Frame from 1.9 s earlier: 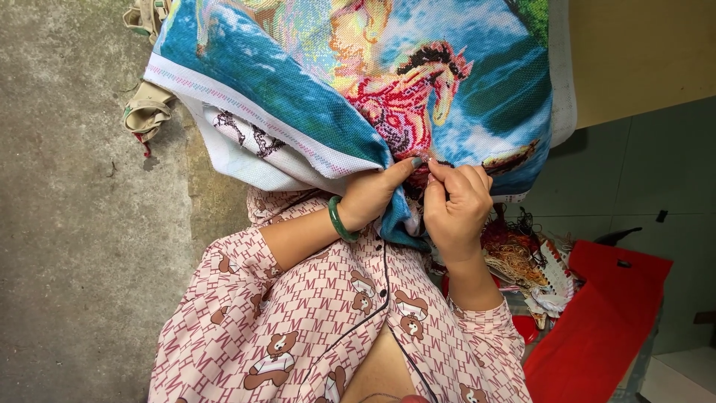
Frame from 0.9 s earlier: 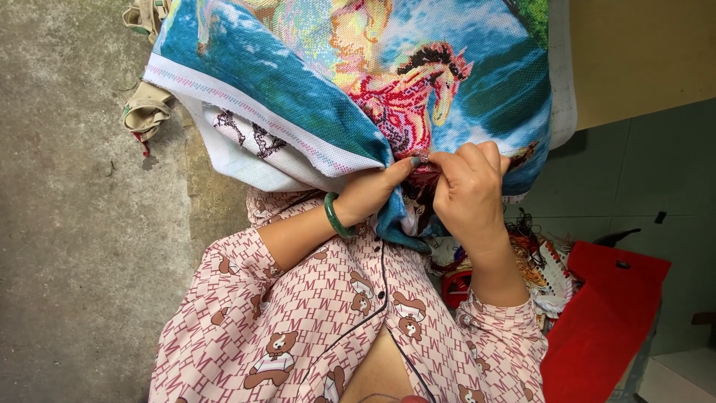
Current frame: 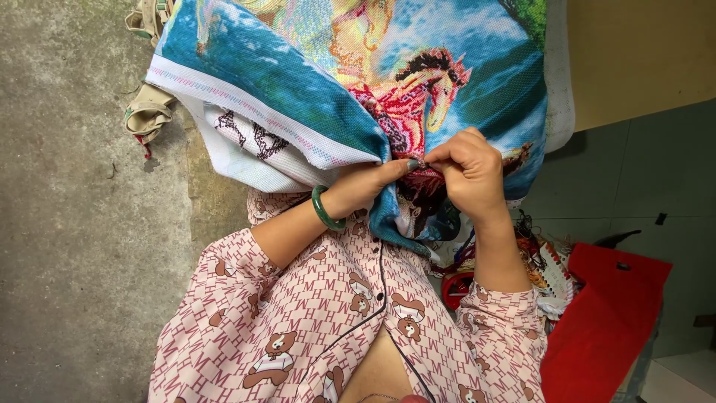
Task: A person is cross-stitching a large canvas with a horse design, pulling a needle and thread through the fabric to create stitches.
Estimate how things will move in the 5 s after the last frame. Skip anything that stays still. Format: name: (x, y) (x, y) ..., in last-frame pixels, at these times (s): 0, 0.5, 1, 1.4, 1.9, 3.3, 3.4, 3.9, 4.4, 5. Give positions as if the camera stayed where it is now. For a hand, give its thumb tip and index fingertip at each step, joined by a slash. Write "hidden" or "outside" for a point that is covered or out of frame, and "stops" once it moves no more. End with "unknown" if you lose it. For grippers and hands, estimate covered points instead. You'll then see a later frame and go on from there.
sewing needle with thread: (422, 162) (412, 163) (402, 163) (406, 169) (403, 157) (434, 153) (430, 158) (429, 157) (438, 165) (418, 172)
left hand: (416, 172)/(400, 160) (409, 163)/(396, 154) (399, 152)/(396, 146) (397, 154)/(395, 154) (388, 152)/(392, 149) (412, 163)/(405, 158) (418, 168)/(411, 160) (421, 158)/(410, 161) (421, 162)/(410, 157) (423, 165)/(411, 160)
right hand: (428, 154)/(427, 159) (425, 169)/(427, 151) (412, 159)/(401, 166) (404, 170)/(391, 178) (394, 177)/(407, 149) (441, 153)/(440, 154) (438, 157)/(441, 159) (436, 158)/(438, 157) (433, 168)/(445, 158) (413, 179)/(420, 173)

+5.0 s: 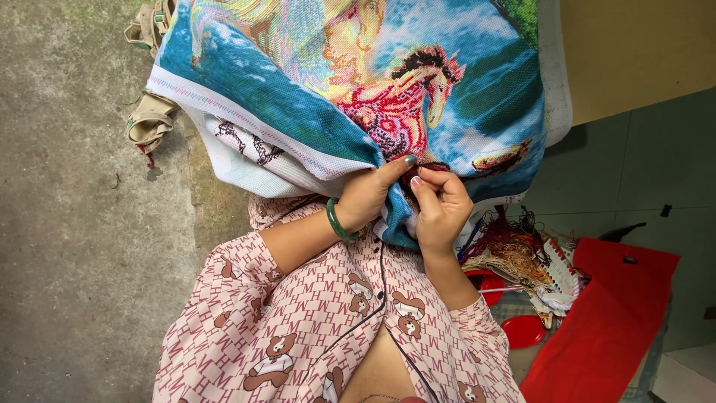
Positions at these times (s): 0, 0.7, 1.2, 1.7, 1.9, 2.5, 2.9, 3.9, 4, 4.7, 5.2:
left hand: (422, 165)/(411, 159) (422, 165)/(413, 161) (426, 167)/(414, 165) (432, 166)/(419, 172) (432, 159)/(420, 167) (422, 154)/(412, 164) (417, 157)/(403, 156) (418, 154)/(412, 157) (417, 153)/(412, 157) (420, 159)/(408, 154) (420, 163)/(405, 159)
right hand: (413, 179)/(420, 173) (413, 181)/(419, 172) (416, 185)/(422, 173) (423, 185)/(428, 169) (421, 180)/(427, 168) (414, 176)/(420, 169) (415, 171)/(418, 170) (418, 176)/(423, 173) (418, 177)/(424, 174) (414, 172)/(417, 173) (418, 169)/(435, 167)

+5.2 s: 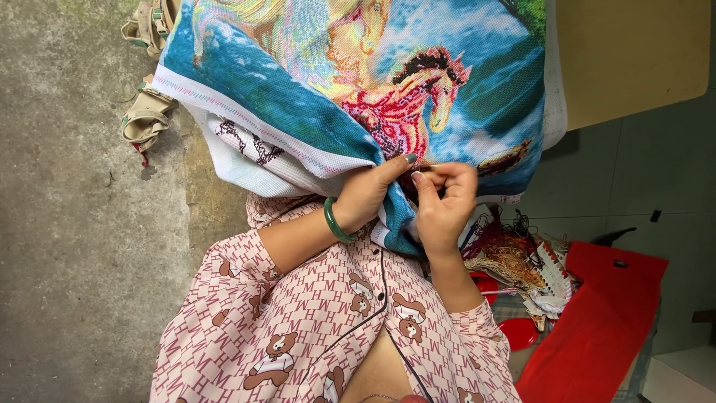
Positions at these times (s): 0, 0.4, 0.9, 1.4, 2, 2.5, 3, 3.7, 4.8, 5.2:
sewing needle with thread: (417, 168) (450, 163) (417, 153) (426, 145) (426, 154) (422, 154) (428, 145) (436, 147) stops
left hand: (418, 164)/(403, 160) (416, 163)/(410, 166) (405, 153)/(397, 173) (405, 153)/(389, 176) (413, 161)/(424, 169) (435, 162)/(415, 153) (421, 168)/(407, 161) (427, 170)/(407, 157) (427, 160)/(412, 153) (424, 163)/(412, 158)
right hand: (416, 170)/(433, 168) (455, 160)/(448, 147) (414, 156)/(419, 145) (432, 131)/(430, 144) (420, 154)/(437, 124) (419, 148)/(420, 152) (433, 138)/(437, 136) (443, 136)/(448, 127) (447, 126)/(453, 126) (450, 125)/(455, 125)

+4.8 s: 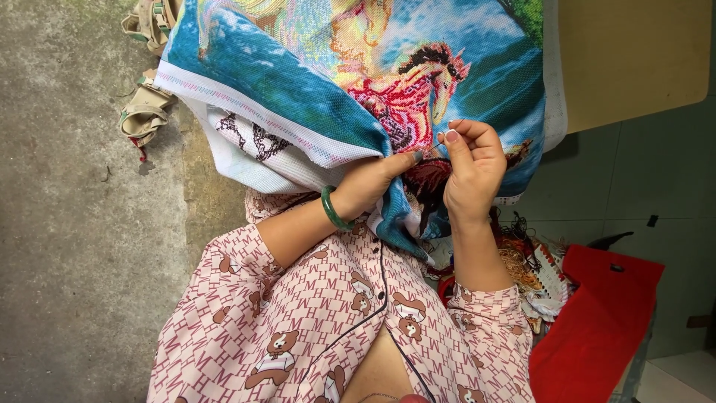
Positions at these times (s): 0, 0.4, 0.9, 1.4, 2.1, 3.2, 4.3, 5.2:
sewing needle with thread: (436, 144) (437, 146) (439, 146) (429, 152) (428, 152) (428, 158) (429, 161) (428, 147)
right hand: (451, 129)/(456, 128) (454, 128)/(458, 127) (450, 132)/(454, 133) (447, 155)/(429, 153) (445, 149)/(431, 150) (438, 163)/(431, 161) (436, 166)/(430, 167) (436, 140)/(423, 122)

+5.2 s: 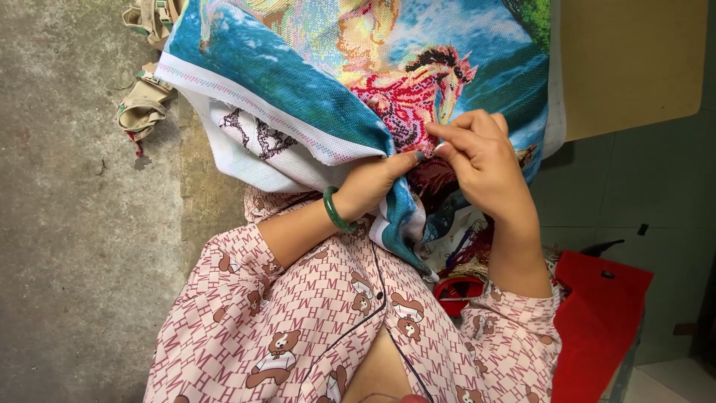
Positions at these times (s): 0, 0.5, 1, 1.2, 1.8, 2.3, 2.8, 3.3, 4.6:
sewing needle with thread: (431, 148) (424, 141) (425, 143) (425, 144) (425, 146) (414, 151) (423, 146) (418, 146) (410, 144)
left hand: (429, 164)/(413, 156) (420, 160)/(410, 155) (420, 163)/(403, 150) (418, 161)/(404, 150) (443, 165)/(420, 150) (425, 165)/(402, 146) (420, 164)/(398, 146) (419, 159)/(397, 141) (413, 150)/(390, 128)
right hand: (439, 141)/(427, 123) (426, 133)/(427, 139) (426, 127)/(425, 138) (428, 123)/(423, 138) (429, 128)/(420, 136) (415, 147)/(414, 145) (427, 138)/(426, 137) (421, 144)/(424, 136) (424, 129)/(415, 143)

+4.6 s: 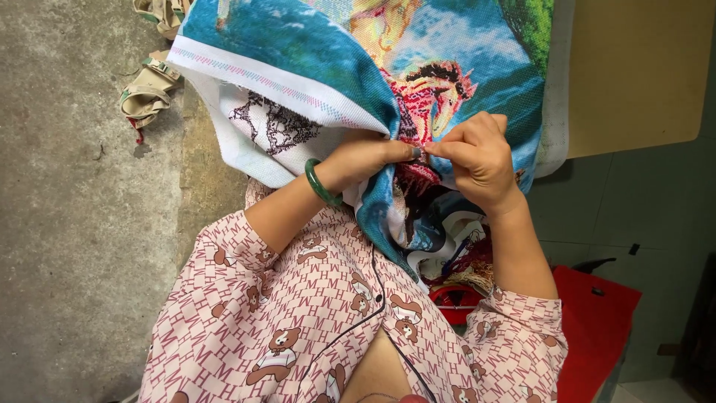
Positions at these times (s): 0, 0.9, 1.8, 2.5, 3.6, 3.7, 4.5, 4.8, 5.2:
sewing needle with thread: (424, 150) (396, 148) (395, 146) (410, 155) hidden hidden (455, 163) stops
left hand: (426, 157)/(402, 134) (389, 154)/(382, 122) (396, 150)/(388, 117) (407, 158)/(387, 134) (414, 173)/(398, 155) (419, 165)/(404, 153) (428, 157)/(446, 161) stops
right hand: (438, 137)/(429, 150) (407, 134)/(403, 150) (417, 132)/(400, 148) (430, 147)/(414, 149) (479, 202)/(535, 167) (439, 233)/(495, 197) (463, 163)/(467, 153) (461, 164)/(462, 161) (461, 164)/(462, 163)

